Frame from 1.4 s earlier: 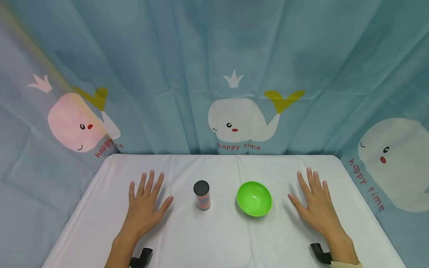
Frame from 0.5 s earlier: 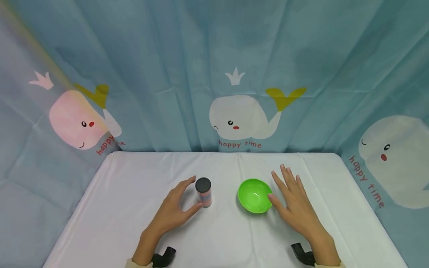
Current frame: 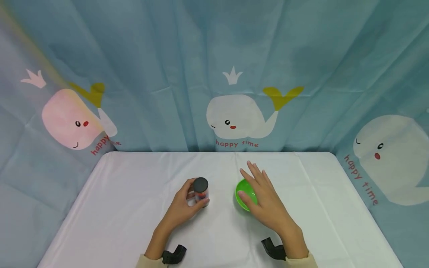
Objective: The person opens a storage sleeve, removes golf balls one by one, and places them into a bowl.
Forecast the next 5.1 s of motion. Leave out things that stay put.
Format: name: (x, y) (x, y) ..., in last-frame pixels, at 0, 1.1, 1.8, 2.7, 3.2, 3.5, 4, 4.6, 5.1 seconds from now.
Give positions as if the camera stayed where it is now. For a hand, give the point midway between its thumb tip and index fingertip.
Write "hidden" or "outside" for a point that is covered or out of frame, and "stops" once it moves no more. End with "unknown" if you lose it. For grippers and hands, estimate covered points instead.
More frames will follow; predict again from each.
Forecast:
clear plastic tube: (201, 194) (199, 197) (197, 198) (197, 199) (197, 199) (195, 200) (198, 205) stops
black round cap: (200, 185) (211, 194) (210, 199) (212, 199) (211, 199) (209, 201) (213, 207) stops
orange golf ball: (201, 193) (204, 195) (203, 197) (204, 198) (204, 198) (201, 199) (205, 205) stops
blue golf ball: (201, 197) (197, 197) (194, 200) (194, 202) (194, 201) (192, 201) (196, 206) stops
left hand: (202, 192) (204, 200) (199, 202) (198, 202) (198, 202) (196, 204) (200, 209) stops
right hand: (236, 183) (203, 198) (202, 204) (206, 204) (206, 204) (201, 206) (205, 212) stops

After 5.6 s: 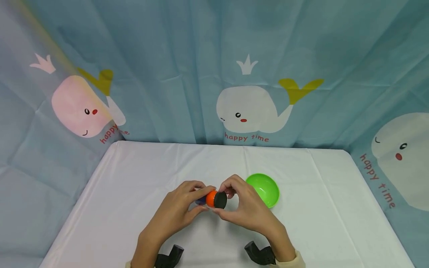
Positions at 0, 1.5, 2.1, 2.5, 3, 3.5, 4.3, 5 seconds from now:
right hand: (212, 205) (212, 199) (211, 200) (213, 204) (215, 209) (215, 205) (212, 197) (214, 198)

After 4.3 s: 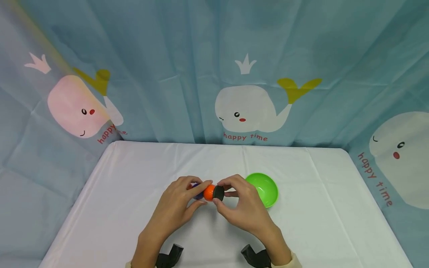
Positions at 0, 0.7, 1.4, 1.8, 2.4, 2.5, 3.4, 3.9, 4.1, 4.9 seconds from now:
clear plastic tube: (203, 192) (204, 193) (201, 192) (203, 195) (202, 192) (202, 193) (202, 190) (201, 192) (203, 195) (210, 199)
black round cap: (219, 194) (219, 194) (216, 194) (219, 197) (228, 200) (229, 201) outside outside outside hidden
blue golf ball: (198, 192) (199, 193) (196, 192) (199, 195) (196, 192) (196, 193) hidden hidden hidden (204, 201)
left hand: (205, 196) (205, 197) (202, 196) (204, 200) (202, 198) (202, 197) (201, 195) (200, 197) (202, 200) (213, 199)
right hand: (211, 197) (213, 198) (210, 198) (212, 202) (214, 200) (214, 198) (224, 187) (229, 190) (230, 193) (222, 199)

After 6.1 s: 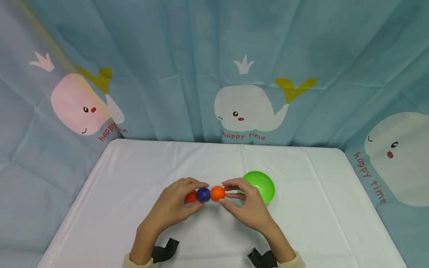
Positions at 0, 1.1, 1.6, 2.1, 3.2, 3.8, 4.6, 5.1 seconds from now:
clear plastic tube: (205, 195) (201, 188) stops
orange golf ball: (217, 194) (212, 188) (216, 187) (221, 187) (254, 176) (257, 179) (261, 191) (261, 191)
blue golf ball: (203, 195) (196, 188) (201, 188) (194, 187) stops
orange golf ball: (191, 197) (182, 184) (185, 187) (182, 189) (184, 193) stops
left hand: (201, 198) (191, 192) (192, 192) stops
right hand: (216, 194) (213, 190) (214, 189) (220, 186) (253, 176) (254, 180) stops

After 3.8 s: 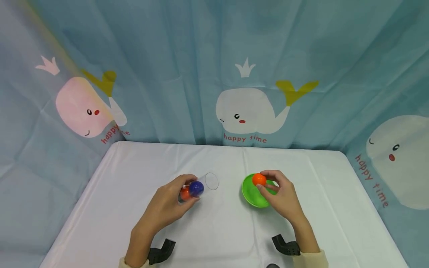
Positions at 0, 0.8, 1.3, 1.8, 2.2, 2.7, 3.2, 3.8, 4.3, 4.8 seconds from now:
orange golf ball: (259, 180) (262, 193) stops
blue golf ball: (196, 189) (198, 188) (198, 188) (199, 191) (200, 192) (198, 191) (197, 192) (198, 192) (208, 192) (224, 192)
orange golf ball: (185, 194) (189, 194) (187, 194) (188, 194) (187, 195) (184, 188) (184, 188) (185, 189) (193, 191) (206, 190)
right hand: (255, 182) (259, 182) (258, 181) (246, 185) (228, 191) (222, 191) stops

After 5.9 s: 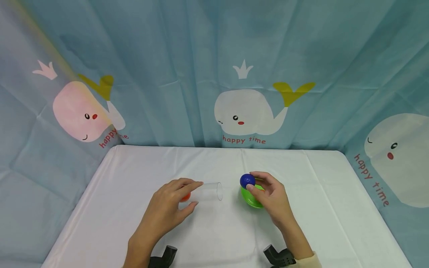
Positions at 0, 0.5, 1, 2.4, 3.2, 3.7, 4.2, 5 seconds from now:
blue golf ball: (247, 181) (259, 181) (262, 182) (264, 195) stops
right hand: (246, 182) (255, 181) (256, 182) (252, 183) (235, 190) (227, 193) (225, 195) (223, 195)

